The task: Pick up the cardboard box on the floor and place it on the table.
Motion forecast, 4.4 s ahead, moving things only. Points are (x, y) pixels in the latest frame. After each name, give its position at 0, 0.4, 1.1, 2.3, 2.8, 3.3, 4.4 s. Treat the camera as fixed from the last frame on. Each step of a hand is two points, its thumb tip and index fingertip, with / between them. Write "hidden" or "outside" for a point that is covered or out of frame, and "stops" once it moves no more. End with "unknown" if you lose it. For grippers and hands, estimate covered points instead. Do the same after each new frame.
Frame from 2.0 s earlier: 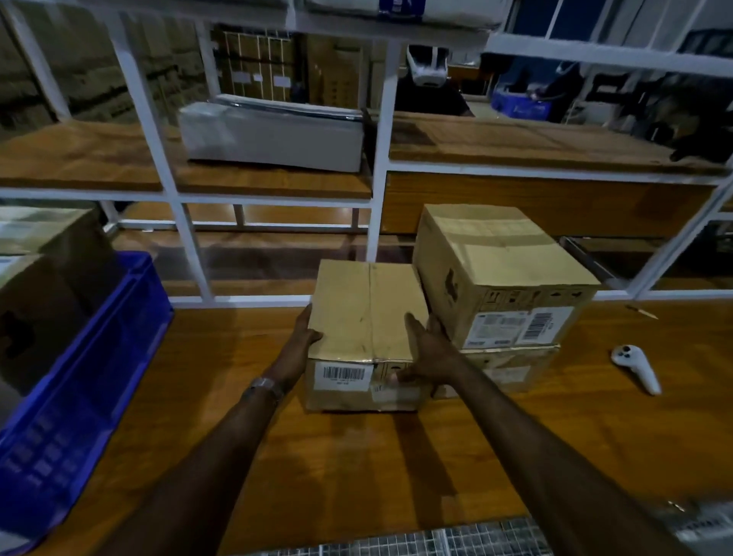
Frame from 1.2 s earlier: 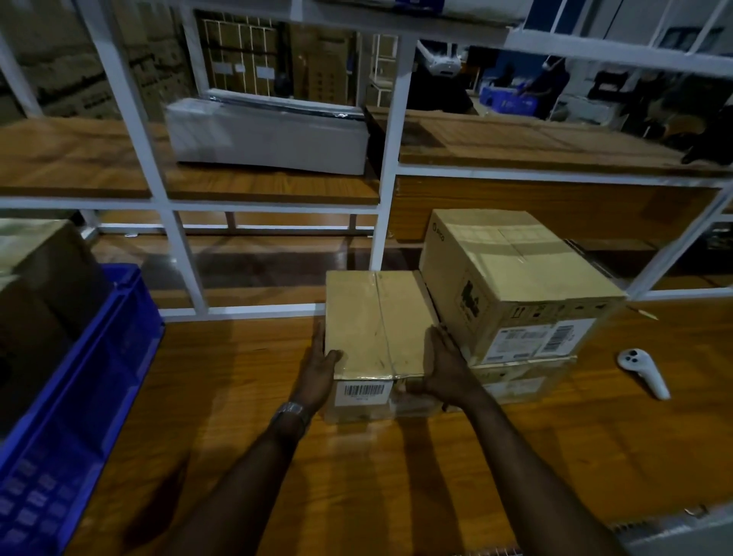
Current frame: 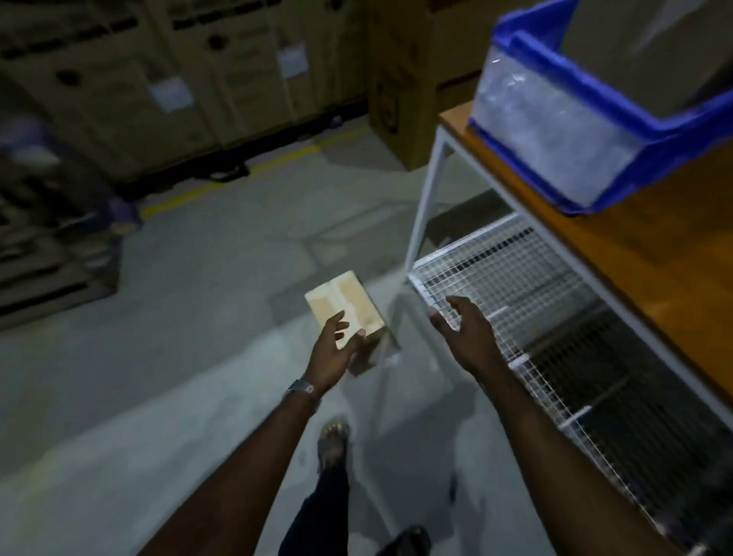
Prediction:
taped cardboard box with UN 3481 mark: (346, 307) (346, 307) (341, 308) (322, 130) outside hidden hidden
left hand: (362, 331)/(345, 314) (317, 317)/(304, 309) (329, 318)/(308, 320) (296, 150)/(282, 129) outside unknown
right hand: (427, 315)/(443, 306) (357, 292)/(372, 289) (355, 302)/(371, 297) (345, 145)/(372, 136) outside unknown

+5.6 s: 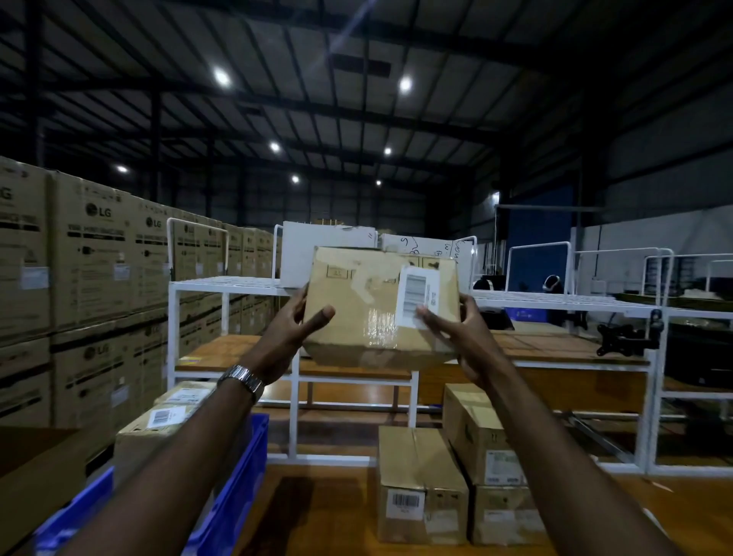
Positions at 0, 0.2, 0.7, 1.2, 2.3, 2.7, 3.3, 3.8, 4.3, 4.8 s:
taped cardboard box with UN 3481 mark: (380, 307) (381, 325) (381, 343) (381, 336) (383, 313) (378, 306) (373, 319) (356, 286) (373, 319) (373, 320)
left hand: (335, 317)/(325, 287) (346, 357)/(328, 301) (345, 329)/(325, 290) (348, 329)/(322, 300) (335, 341)/(327, 311) (342, 339)/(321, 296) (293, 301)/(307, 293) (323, 333)/(313, 313) (362, 360)/(340, 321) (354, 339)/(338, 316)
right hand: (418, 317)/(446, 291) (444, 288)/(437, 291) (408, 328)/(442, 284) (409, 322)/(450, 300) (445, 292)/(426, 293) (410, 321)/(424, 293) (416, 337)/(432, 311) (404, 340)/(423, 311) (388, 325)/(394, 313) (385, 321)/(392, 309)

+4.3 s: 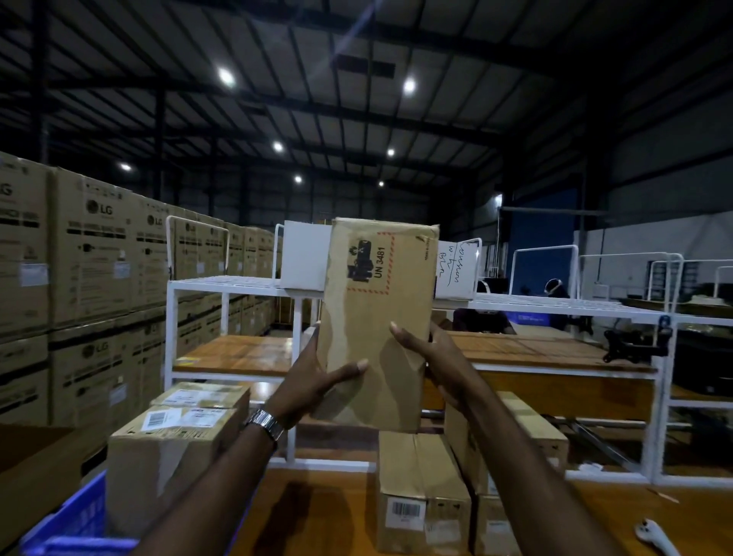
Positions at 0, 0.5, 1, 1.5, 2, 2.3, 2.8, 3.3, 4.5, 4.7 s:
taped cardboard box with UN 3481 mark: (376, 323) (376, 324) (351, 333) (381, 336) (378, 342) (379, 367) (369, 355) (369, 333) (421, 379) (431, 390)
left hand: (365, 366)/(342, 324) (356, 345)/(339, 319) (315, 351)/(331, 339) (349, 329)/(359, 327) (359, 339)/(362, 340) (349, 371)/(354, 337) (348, 318)/(345, 318) (351, 329)/(336, 309) (357, 374)/(353, 377) (355, 392)/(373, 393)
right hand: (392, 330)/(399, 317) (389, 325)/(396, 312) (392, 368)/(397, 319) (405, 325)/(402, 321) (404, 342)/(410, 321) (448, 293)/(410, 324) (409, 346)/(406, 318) (384, 332)/(412, 311) (501, 360)/(482, 369) (508, 392)/(478, 395)

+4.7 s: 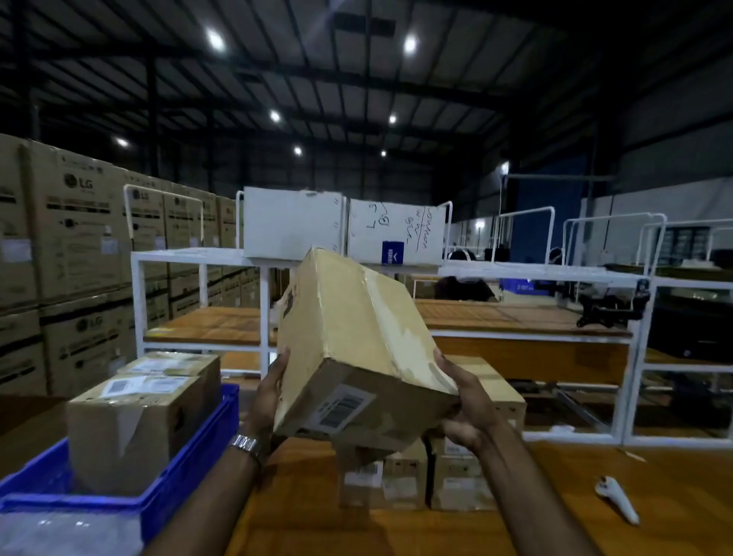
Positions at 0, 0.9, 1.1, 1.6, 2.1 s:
taped cardboard box with UN 3481 mark: (361, 353) (380, 401) (380, 403) (383, 400) (383, 395)
left hand: (283, 355)/(308, 357) (336, 418)/(345, 413) (341, 418)/(347, 412) (345, 417)/(347, 407) (344, 406)/(353, 410)
right hand: (431, 353)/(408, 356) (419, 404)/(408, 410) (412, 400)/(407, 399) (405, 391)/(424, 400) (403, 395)/(431, 400)

